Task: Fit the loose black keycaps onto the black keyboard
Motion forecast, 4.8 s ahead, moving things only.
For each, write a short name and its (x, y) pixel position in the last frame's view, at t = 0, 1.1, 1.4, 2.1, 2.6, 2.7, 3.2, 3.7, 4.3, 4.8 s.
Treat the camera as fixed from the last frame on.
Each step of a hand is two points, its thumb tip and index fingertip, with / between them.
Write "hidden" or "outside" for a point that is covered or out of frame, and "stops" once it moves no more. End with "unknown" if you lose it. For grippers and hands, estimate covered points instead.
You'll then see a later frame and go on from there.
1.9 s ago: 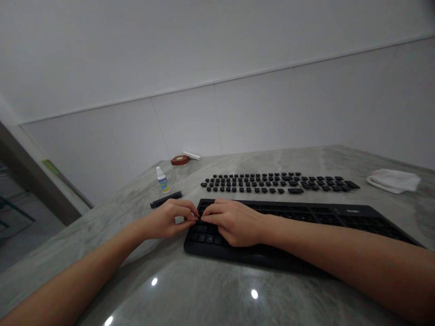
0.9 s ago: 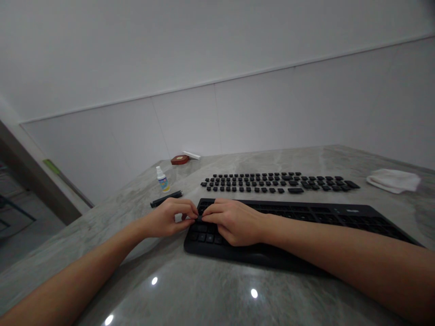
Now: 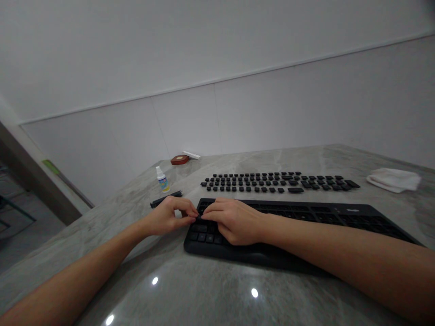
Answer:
left hand: (195, 219)/(194, 223) (192, 222)/(198, 227) (193, 222)/(191, 230) (194, 227)/(188, 233) (192, 221)/(195, 224) (190, 217)/(196, 218) (195, 204)/(194, 211) (207, 189)/(210, 187) (208, 191)/(210, 193) (208, 191)/(211, 190)
right hand: (219, 223)/(202, 222) (219, 224)/(200, 224) (222, 226)/(206, 225) (221, 231)/(210, 228) (223, 226)/(210, 225) (223, 224)/(208, 222) (221, 218)/(209, 212) (233, 195)/(227, 190) (231, 198)/(224, 192) (231, 198)/(222, 193)

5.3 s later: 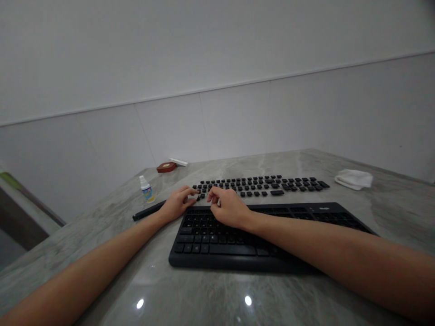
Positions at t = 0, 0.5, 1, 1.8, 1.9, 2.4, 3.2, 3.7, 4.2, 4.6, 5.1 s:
small black keycap: (196, 197) (192, 194) (187, 226) (184, 216) (186, 217) (192, 227) (197, 226) (197, 228) stops
left hand: (195, 200)/(198, 196) (195, 196)/(196, 192) (180, 230)/(185, 236) (178, 219)/(184, 219) (182, 219)/(189, 220) (188, 227)/(194, 235) (193, 228)/(196, 231) (194, 228)/(197, 233) (193, 231)/(194, 234) (193, 231)/(195, 227) (194, 231)/(194, 235)
right hand: (216, 206)/(208, 203) (215, 205)/(208, 203) (207, 223)/(199, 222) (206, 226)/(197, 224) (204, 229)/(197, 227) (194, 234)/(198, 230) (206, 225)/(200, 226) (203, 232)/(201, 231) (201, 229)/(198, 229) (207, 220)/(200, 222) (209, 220)/(201, 221)

